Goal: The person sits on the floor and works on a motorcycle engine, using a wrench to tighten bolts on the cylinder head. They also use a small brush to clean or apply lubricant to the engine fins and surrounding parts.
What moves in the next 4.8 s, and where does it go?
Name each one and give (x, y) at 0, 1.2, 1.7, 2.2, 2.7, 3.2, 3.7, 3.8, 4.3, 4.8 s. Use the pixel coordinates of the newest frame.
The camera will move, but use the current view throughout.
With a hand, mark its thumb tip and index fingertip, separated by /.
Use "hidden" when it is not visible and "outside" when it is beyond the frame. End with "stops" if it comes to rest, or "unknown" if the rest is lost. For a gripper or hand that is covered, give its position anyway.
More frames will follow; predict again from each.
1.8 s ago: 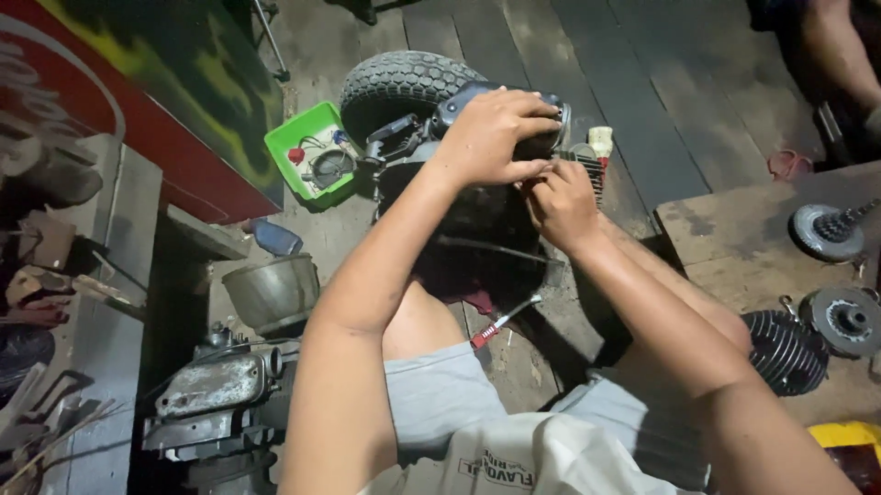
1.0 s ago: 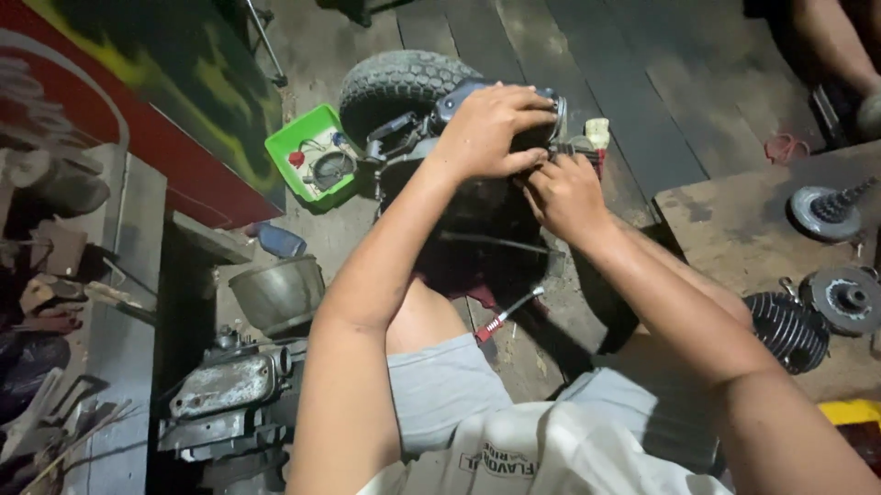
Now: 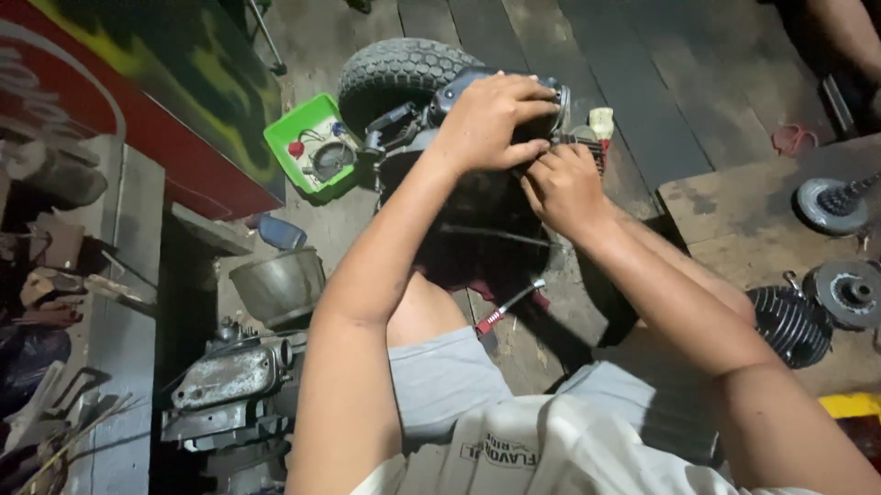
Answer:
small dark metal wrench: hidden hidden hidden hidden hidden (567, 166) (575, 153) (576, 151) (547, 174) (546, 175)
right hand: (525, 175)/(529, 166) (531, 177)/(534, 171) (528, 172)/(533, 168) (527, 175)/(530, 169) (531, 179)/(533, 171) (568, 167)/(559, 159) (561, 150)/(564, 152) (559, 151)/(560, 152) (529, 168)/(536, 166) (530, 171)/(537, 171)

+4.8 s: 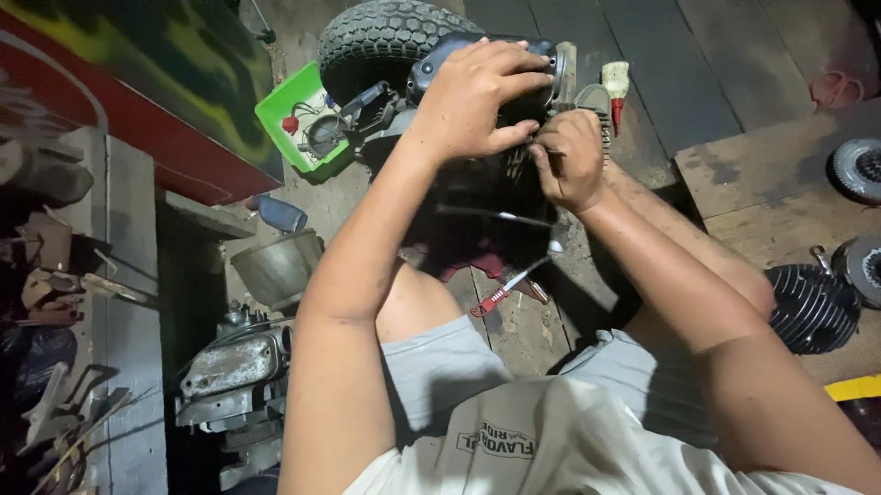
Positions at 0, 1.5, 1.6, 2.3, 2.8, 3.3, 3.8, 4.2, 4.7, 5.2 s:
small dark metal wrench: (546, 147) (535, 144) (539, 139) (529, 144) (535, 137) (530, 141) (537, 137) (529, 142) (530, 142) (537, 144)
left hand: (529, 125)/(545, 78) (531, 153)/(548, 79) (525, 146)/(547, 77) (523, 141)/(544, 77) (522, 140)/(542, 76) (523, 144)/(542, 77) (522, 140)/(537, 75) (518, 143)/(539, 77) (511, 144)/(530, 78) (538, 143)/(551, 71)
right hand: (528, 144)/(536, 143) (518, 137)/(528, 131) (525, 131)/(532, 129) (520, 138)/(524, 129) (519, 134)/(526, 132) (520, 136)/(524, 129) (523, 134)/(528, 134) (518, 136)/(523, 132) (514, 142)/(516, 134) (542, 134)/(532, 120)

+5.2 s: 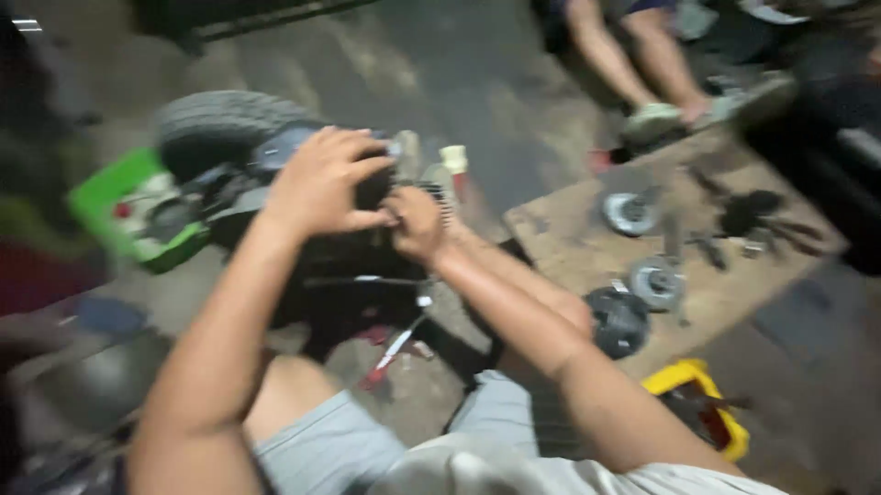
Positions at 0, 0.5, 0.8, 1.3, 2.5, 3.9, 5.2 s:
small dark metal wrench: (386, 222) (392, 224) (394, 221) (403, 215) (418, 218) (414, 217) hidden
left hand: (386, 222)/(387, 163) (382, 225)/(384, 168) (383, 222)/(385, 166) (387, 224)/(387, 168) (375, 217)/(389, 163) (376, 210)/(391, 162) (370, 201)/(389, 163)
right hand: (392, 213)/(380, 202) (379, 219)/(381, 217) (379, 216)/(380, 214) (391, 217)/(391, 219) (409, 224)/(406, 214) (406, 220)/(406, 212) (398, 221)/(393, 204)

